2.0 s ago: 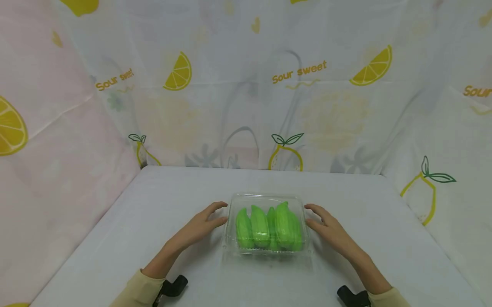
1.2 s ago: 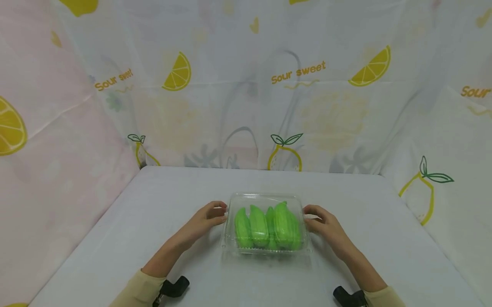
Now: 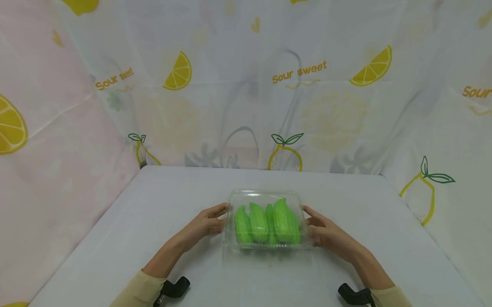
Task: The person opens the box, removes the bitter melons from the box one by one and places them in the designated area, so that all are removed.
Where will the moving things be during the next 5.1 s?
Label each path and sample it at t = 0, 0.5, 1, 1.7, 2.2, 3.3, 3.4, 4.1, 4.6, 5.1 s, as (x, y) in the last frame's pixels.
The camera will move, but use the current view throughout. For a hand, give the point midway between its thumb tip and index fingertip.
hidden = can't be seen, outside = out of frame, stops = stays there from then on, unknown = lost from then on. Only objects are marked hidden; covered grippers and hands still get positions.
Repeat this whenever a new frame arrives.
left hand: (224, 212) (222, 220) (224, 223) unknown
right hand: (299, 218) (298, 225) (298, 228) (297, 226) (298, 226) (297, 234) (298, 234) (298, 240) stops

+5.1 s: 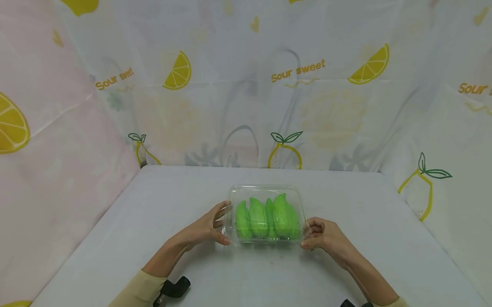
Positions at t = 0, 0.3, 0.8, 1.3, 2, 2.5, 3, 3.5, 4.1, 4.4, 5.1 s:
left hand: (225, 221) (225, 220) (225, 221) (225, 222) (226, 227) (226, 230) (226, 234) (226, 231) (224, 229) (223, 227) (221, 212)
right hand: (299, 238) (299, 238) (299, 236) (299, 235) (298, 234) (299, 235) (299, 235) (299, 233) (303, 235) (303, 235) (303, 217)

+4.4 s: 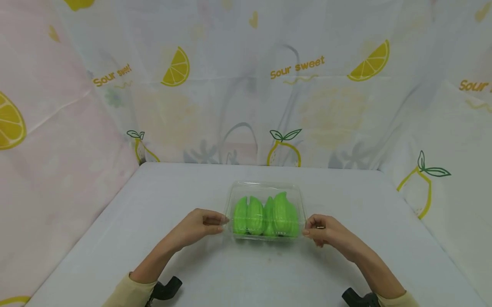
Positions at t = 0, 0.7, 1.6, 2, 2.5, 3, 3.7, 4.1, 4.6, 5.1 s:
clear plastic clamshell box: (266, 213) (265, 213) (266, 212) (266, 211) (266, 210) (266, 206) (266, 204) stops
left hand: (222, 225) (219, 209) (224, 207) stops
right hand: (301, 233) (302, 215) (304, 205) (306, 197) (307, 190) (306, 184) (301, 177) (299, 173) stops

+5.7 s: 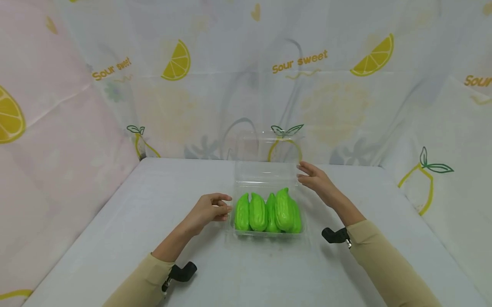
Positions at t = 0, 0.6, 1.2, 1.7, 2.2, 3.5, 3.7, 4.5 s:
right hand: (297, 170) (296, 175) (294, 179) (293, 182) (295, 180) (276, 196) (275, 199) (271, 208)

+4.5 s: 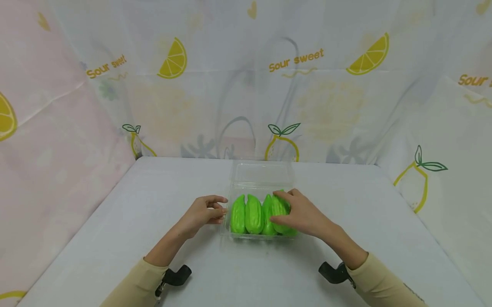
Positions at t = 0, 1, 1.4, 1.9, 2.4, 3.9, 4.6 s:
green bitter melon: (280, 211) (284, 198) (288, 189) (294, 180) (303, 177) (303, 187) (302, 186)
right hand: (268, 207) (278, 192) (285, 182) (293, 175) (301, 172) (301, 181) (305, 179)

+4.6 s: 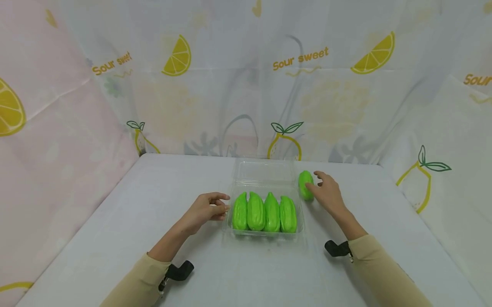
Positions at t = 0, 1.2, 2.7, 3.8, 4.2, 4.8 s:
green bitter melon: (288, 214) (288, 214) (284, 214) (282, 209) (282, 206) (284, 198)
right hand: (307, 178) (287, 180) (275, 212) (276, 211) (278, 204) (281, 196)

